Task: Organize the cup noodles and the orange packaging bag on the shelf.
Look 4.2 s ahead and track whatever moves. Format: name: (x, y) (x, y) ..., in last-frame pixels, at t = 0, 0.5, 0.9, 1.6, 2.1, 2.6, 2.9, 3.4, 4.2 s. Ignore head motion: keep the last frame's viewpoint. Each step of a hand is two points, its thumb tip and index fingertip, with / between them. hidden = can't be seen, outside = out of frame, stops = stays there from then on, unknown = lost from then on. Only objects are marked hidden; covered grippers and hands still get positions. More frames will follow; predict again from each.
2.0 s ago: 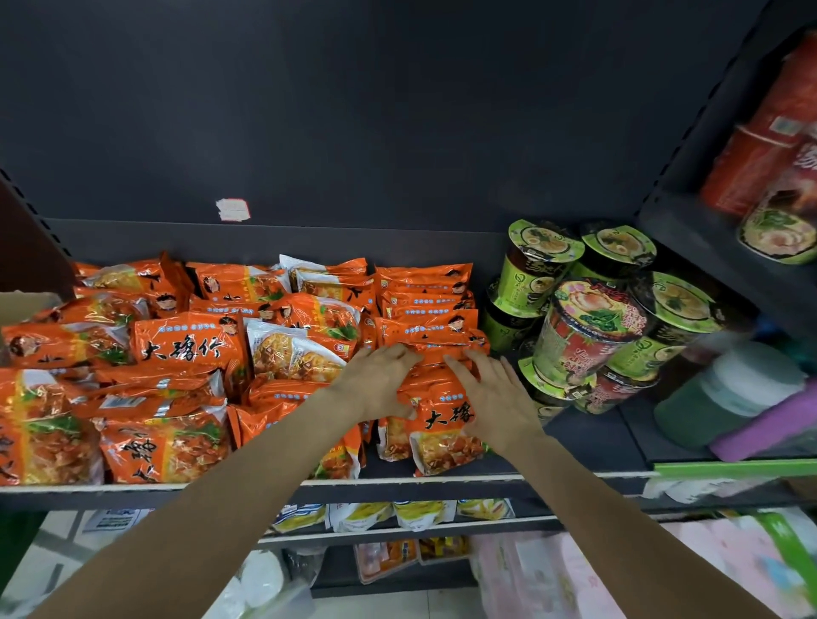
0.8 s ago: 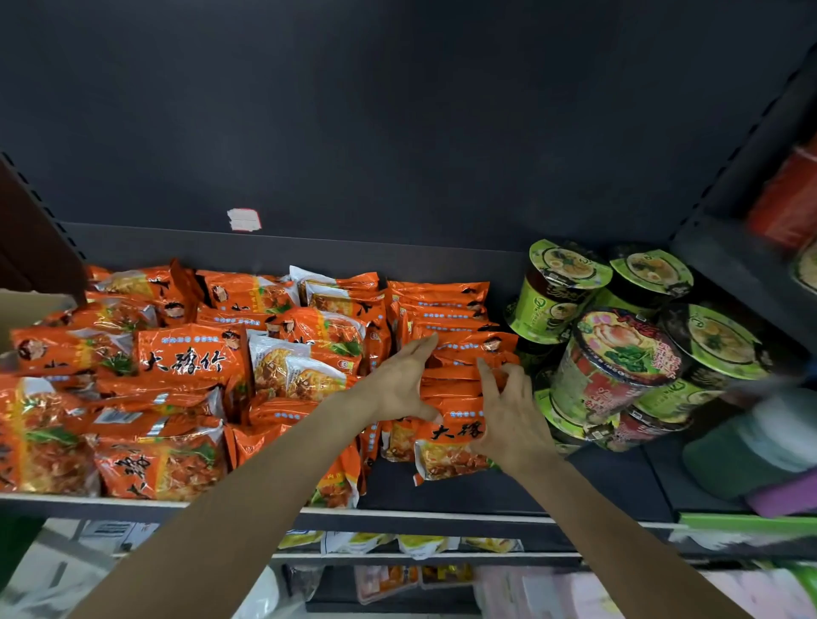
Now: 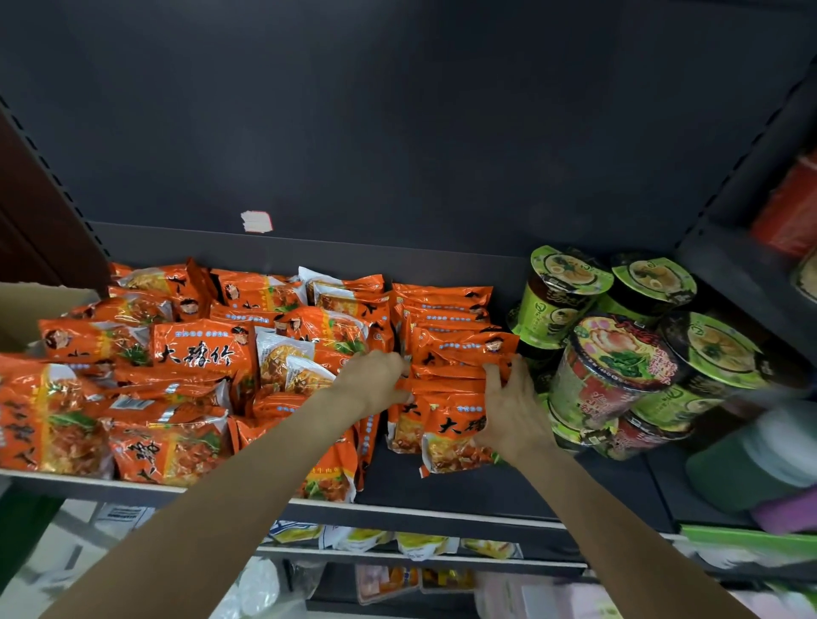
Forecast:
orange noodle packet: (456, 434) (472, 448) (448, 430) (445, 443) (446, 437) (449, 432) stops
orange noodle packet: (410, 416) (429, 415) (414, 396) (441, 398) (444, 392) (452, 388) (443, 384) stops
left hand: (413, 394)/(404, 377) (398, 410)/(399, 391) (395, 388)/(394, 356) (420, 416)/(410, 335) (426, 411)/(430, 341) (443, 370)/(413, 321) (426, 326)/(407, 304) (420, 312)/(408, 296) (412, 300)/(410, 297)
right hand: (467, 438)/(485, 359) (469, 443)/(477, 350) (450, 430)/(466, 349) (452, 429)/(478, 351) (459, 445)/(468, 360) (444, 418)/(480, 335) (448, 348)/(491, 309) (455, 330)/(482, 294) (443, 325)/(465, 289)

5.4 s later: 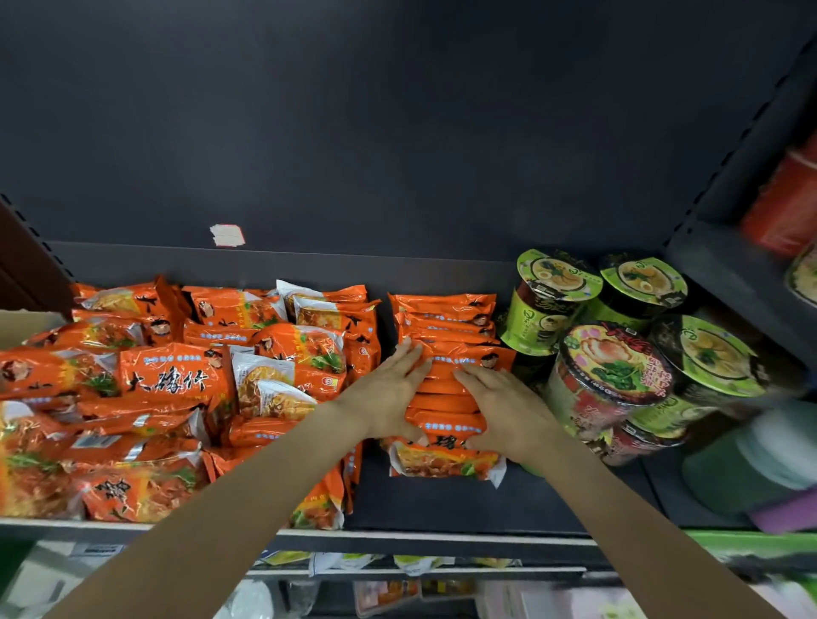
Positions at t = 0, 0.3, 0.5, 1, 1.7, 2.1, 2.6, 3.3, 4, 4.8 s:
orange noodle packet: (323, 294) (323, 294) (323, 294) (323, 294) (324, 299) (335, 299) (324, 294) (326, 293) (342, 293) (333, 291)
left hand: (429, 440)/(431, 351) (441, 436)/(439, 353) (426, 428)/(426, 358) (273, 347)/(283, 321) (296, 298)/(309, 275) (301, 293)/(315, 281) (306, 285)/(323, 282) (310, 305)/(317, 293) (291, 298)/(315, 287) (297, 283)/(314, 279)
right hand: (460, 443)/(452, 358) (469, 442)/(463, 363) (460, 448)/(469, 362) (355, 374)/(364, 325) (358, 315)/(352, 278) (373, 305)/(365, 280) (334, 301)/(331, 281) (336, 306)/(330, 296) (383, 284)/(379, 286) (357, 298)/(358, 280)

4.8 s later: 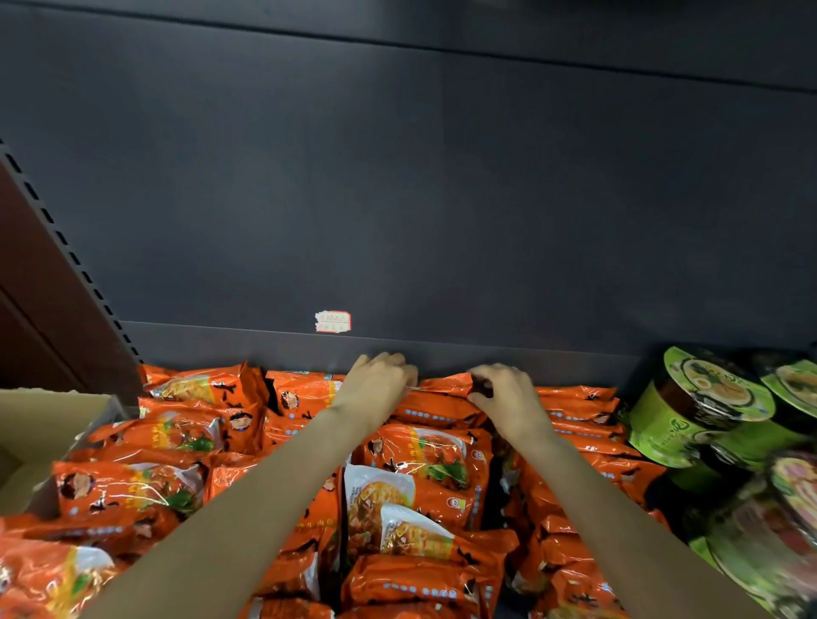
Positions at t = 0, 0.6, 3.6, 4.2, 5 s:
orange noodle packet: (443, 384) (423, 384) (440, 390) stops
orange noodle packet: (419, 456) (419, 456) (454, 440) (446, 442) (432, 445)
left hand: (403, 374)/(417, 367) (409, 389)/(416, 368) (413, 452)/(434, 461) (427, 440)/(442, 411) (409, 437)/(415, 411)
right hand: (469, 393)/(467, 370) (448, 395)/(425, 370) (506, 422)/(495, 402) (463, 435)/(458, 409) (447, 438)/(431, 427)

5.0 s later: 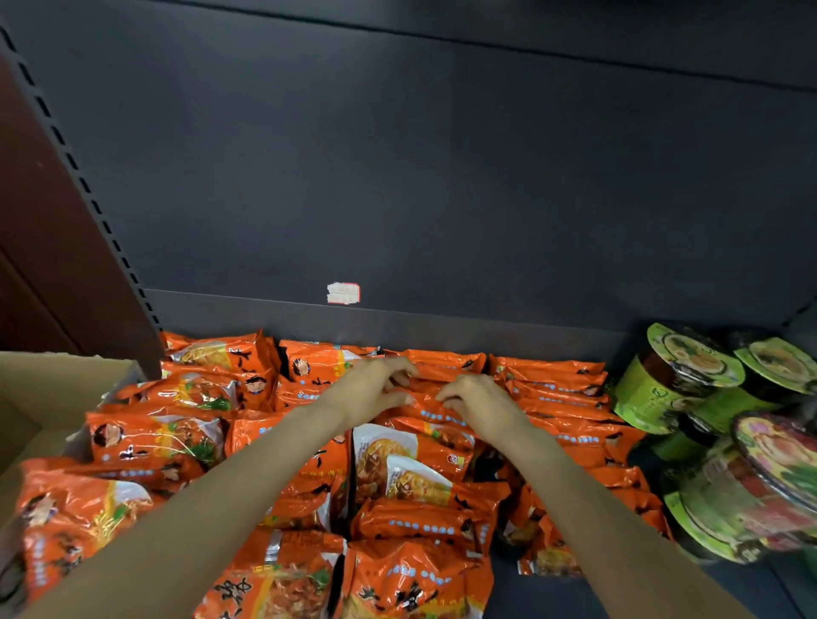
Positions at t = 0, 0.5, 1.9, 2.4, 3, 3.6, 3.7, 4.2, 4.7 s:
orange noodle packet: (431, 408) (438, 404) (432, 397) (447, 399) stops
orange noodle packet: (408, 453) (408, 453) (408, 453) (426, 445) (427, 433) (428, 440) (429, 439) (435, 432) (442, 419)
left hand: (411, 399)/(417, 377) (399, 392)/(409, 389) (398, 425)/(406, 409) (384, 415)/(389, 416) (387, 393)/(388, 394) (410, 418)/(418, 415) (409, 415)/(416, 415) (422, 435)/(442, 380) (395, 425)/(402, 426)
right hand: (446, 403)/(431, 394) (478, 387)/(467, 385) (447, 412)/(434, 404) (508, 420)/(491, 408) (472, 435)/(462, 399) (478, 450)/(470, 417) (485, 445)/(472, 416) (472, 460)/(458, 447) (489, 434)/(477, 438)

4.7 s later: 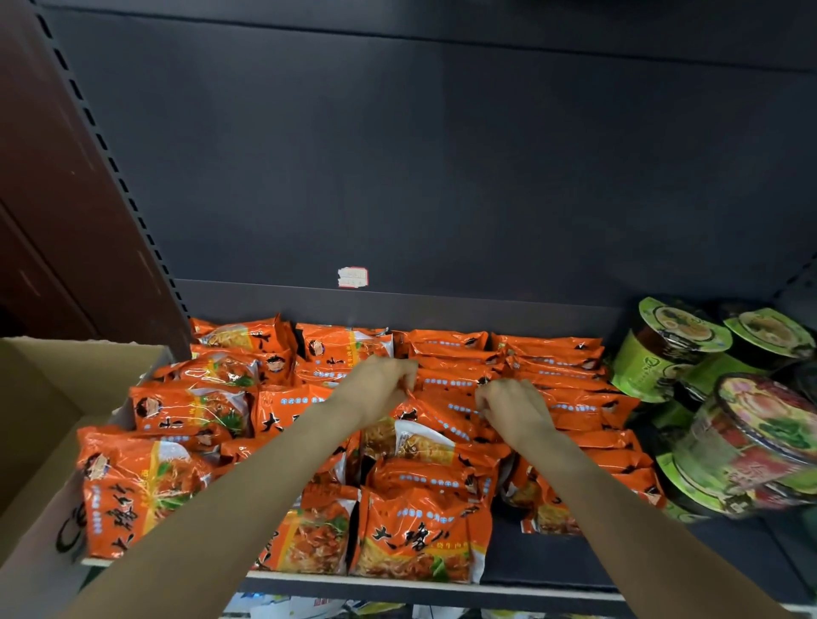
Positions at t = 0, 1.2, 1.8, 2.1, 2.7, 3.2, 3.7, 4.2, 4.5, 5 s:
orange noodle packet: (428, 479) (428, 479) (428, 479) (431, 468) (450, 482) (458, 480) (456, 467) (455, 456) (452, 455) (463, 463)
orange noodle packet: (423, 535) (423, 535) (423, 535) (423, 535) (423, 535) (434, 538) (443, 520) (448, 501) (444, 502) (456, 510)
left hand: (403, 394)/(409, 393) (412, 432)/(422, 406) (407, 433)/(419, 390) (410, 460)/(412, 430) (395, 522)/(418, 495) (419, 505)/(434, 482) (416, 519)/(440, 441) (428, 494)/(439, 427) (424, 488)/(440, 412) (425, 399)/(407, 355)
right hand: (489, 402)/(479, 407) (441, 420)/(429, 389) (441, 449)/(429, 419) (452, 469)/(450, 447) (494, 463)/(490, 456) (490, 518)/(482, 495) (477, 556)/(486, 463) (481, 523)/(486, 449) (461, 501)/(468, 422) (464, 412)/(488, 362)

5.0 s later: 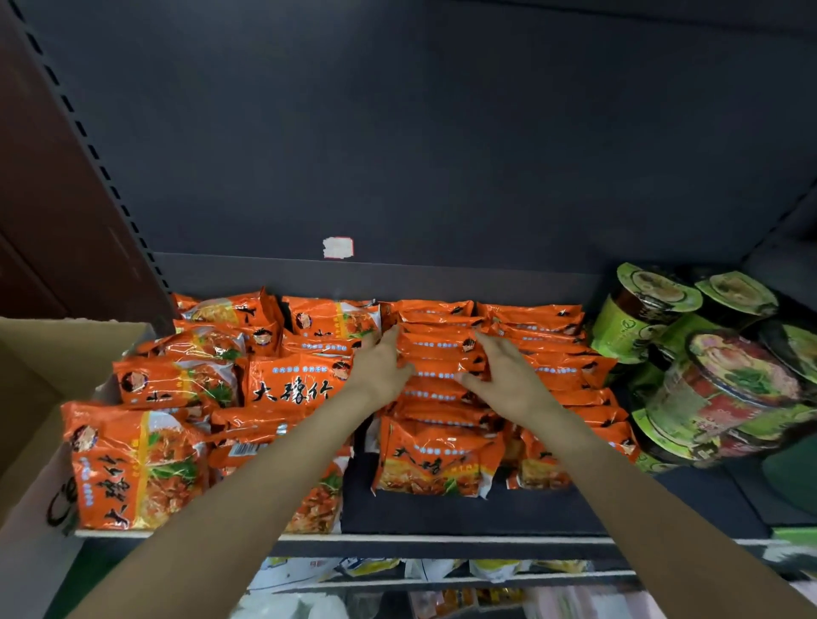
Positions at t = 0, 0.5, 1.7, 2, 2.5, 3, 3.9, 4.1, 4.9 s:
left hand: (414, 362)/(395, 321) (416, 356)/(394, 326) (399, 308)/(402, 283) (399, 316)/(413, 299) (404, 314)/(411, 305) (406, 351)/(409, 308) (410, 363)/(396, 327) (414, 363)/(399, 321) (420, 464)/(433, 376)
right hand: (452, 372)/(474, 326) (457, 358)/(468, 319) (467, 330)/(461, 317) (472, 301)/(466, 284) (492, 297)/(478, 293) (460, 330)/(452, 306) (468, 376)/(454, 343) (478, 368)/(462, 340) (458, 471)/(455, 375)

